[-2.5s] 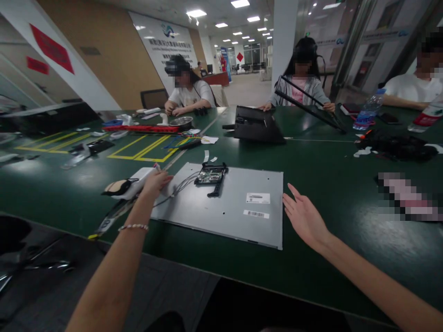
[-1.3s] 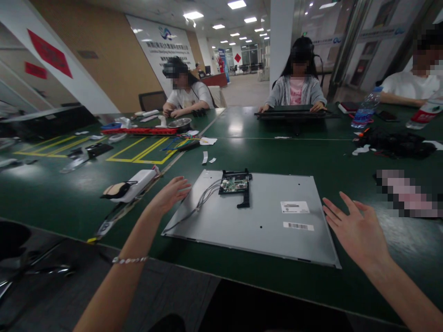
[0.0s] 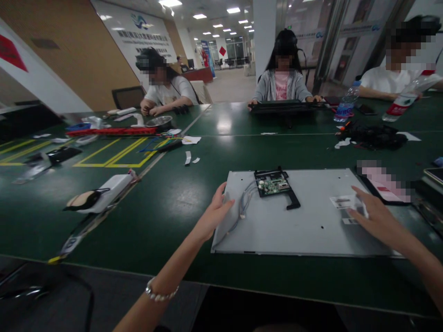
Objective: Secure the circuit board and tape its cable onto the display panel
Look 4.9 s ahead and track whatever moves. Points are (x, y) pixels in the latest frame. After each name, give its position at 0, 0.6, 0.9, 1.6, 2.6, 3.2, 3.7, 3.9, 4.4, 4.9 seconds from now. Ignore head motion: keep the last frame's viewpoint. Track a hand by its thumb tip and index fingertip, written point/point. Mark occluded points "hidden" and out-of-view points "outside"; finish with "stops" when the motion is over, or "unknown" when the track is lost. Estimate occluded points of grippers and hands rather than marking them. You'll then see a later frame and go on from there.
silver display panel: (301, 211) (307, 210) (298, 203) stops
circuit board in black bracket with cable: (273, 184) (273, 184) (273, 184) (272, 176) (290, 188) (289, 189) (289, 190) (289, 190) stops
short white tape strip: (196, 160) (196, 160) (196, 160) (196, 160) (196, 160) (196, 160) (198, 162) (199, 170) stops
left hand: (233, 200)/(227, 183) (259, 207)/(251, 183) (276, 198)/(263, 174) (266, 191)/(261, 158) (280, 204)/(279, 165) (220, 159)/(216, 151) (205, 168)/(200, 164) (207, 175)/(202, 174) (197, 178)/(197, 179) (198, 175)/(196, 178)
right hand: (350, 209)/(352, 189) (338, 211)/(336, 192) (313, 211)/(307, 193) (306, 203)/(300, 189) (301, 200)/(296, 172) (302, 194)/(298, 173) unknown

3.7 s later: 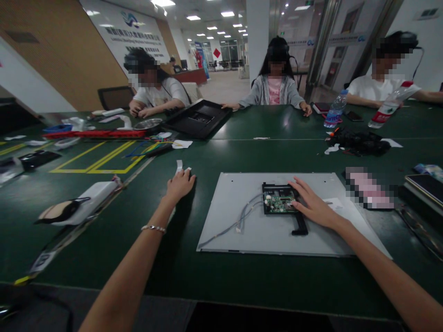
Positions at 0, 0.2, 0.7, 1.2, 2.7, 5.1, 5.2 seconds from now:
long white tape strip: (179, 166) (179, 166) (179, 166) (179, 166) (179, 166) (172, 175) (173, 174)
short white tape strip: (188, 170) (189, 179) (188, 182) (187, 182) hidden (278, 180) (278, 180)
left hand: (195, 176)/(191, 172) (197, 184)/(192, 182) (187, 188)/(186, 188) (187, 185)/(186, 187) (256, 180)/(258, 181) (181, 188)/(187, 184) (180, 188)/(187, 185)

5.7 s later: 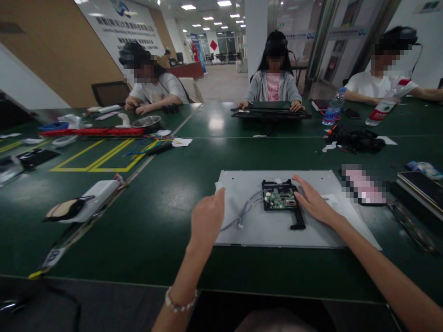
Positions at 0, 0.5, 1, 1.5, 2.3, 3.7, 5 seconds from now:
silver display panel: (284, 208) (284, 208) (284, 208) (282, 207) (268, 206) (202, 200) (188, 198)
circuit board in black bracket with cable: (279, 196) (279, 196) (280, 197) (281, 196) (281, 196) (281, 196) (186, 186)
long white tape strip: (219, 187) (249, 204) (248, 206) (252, 208) hidden (168, 204) (168, 204)
left hand: (221, 199)/(222, 192) (250, 211)/(252, 203) (248, 216)/(252, 209) (253, 216)/(251, 203) (257, 217)/(257, 206) (243, 218)/(246, 215) (197, 194)/(187, 183)
right hand: (297, 194)/(294, 176) (296, 195)/(293, 176) (299, 195)/(295, 175) (350, 211)/(348, 198) (334, 224)/(329, 205) (248, 237)/(243, 210) (220, 235)/(220, 210)

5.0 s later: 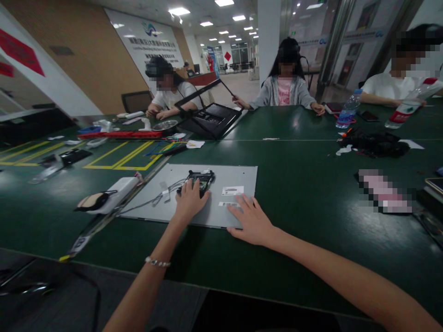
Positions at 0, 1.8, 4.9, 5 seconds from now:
silver display panel: (199, 195) (204, 194) (243, 205) (245, 205)
circuit board in black bracket with cable: (197, 183) (225, 181) stops
long white tape strip: (165, 191) (172, 145) (197, 160) (197, 160)
left hand: (208, 191)/(199, 180) (172, 152)/(167, 155) (184, 185)/(181, 187) (186, 190)/(183, 193)

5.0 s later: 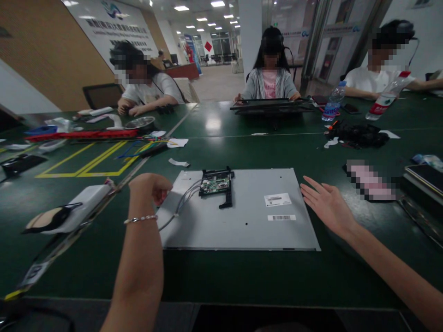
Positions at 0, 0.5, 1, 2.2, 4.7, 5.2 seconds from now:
silver display panel: (238, 208) (264, 205) (279, 206) (288, 206) stops
left hand: (169, 197)/(165, 201) (204, 192)/(192, 200) (221, 197)/(206, 202) (221, 186)/(214, 195) (226, 183)/(223, 188) (225, 181)/(224, 179)
right hand: (323, 184)/(306, 177) (343, 184)/(331, 176) (341, 187)/(334, 181) unknown

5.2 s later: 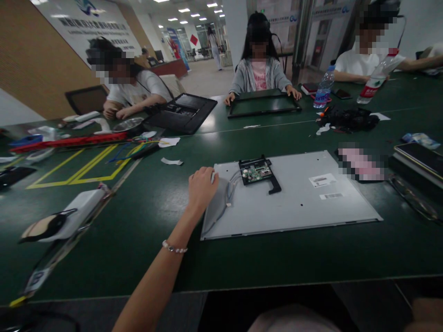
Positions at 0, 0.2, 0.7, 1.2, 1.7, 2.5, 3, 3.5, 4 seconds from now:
circuit board in black bracket with cable: (256, 172) (256, 172) (254, 172) (269, 180) stops
long white tape strip: (172, 161) (172, 161) (172, 161) (172, 161) (172, 161) (172, 161) (172, 161) (162, 161) hidden
left hand: (215, 175)/(215, 174) (228, 173)/(226, 162) (246, 188)/(243, 158) (259, 197)/(258, 164) (261, 196)/(258, 164) unknown

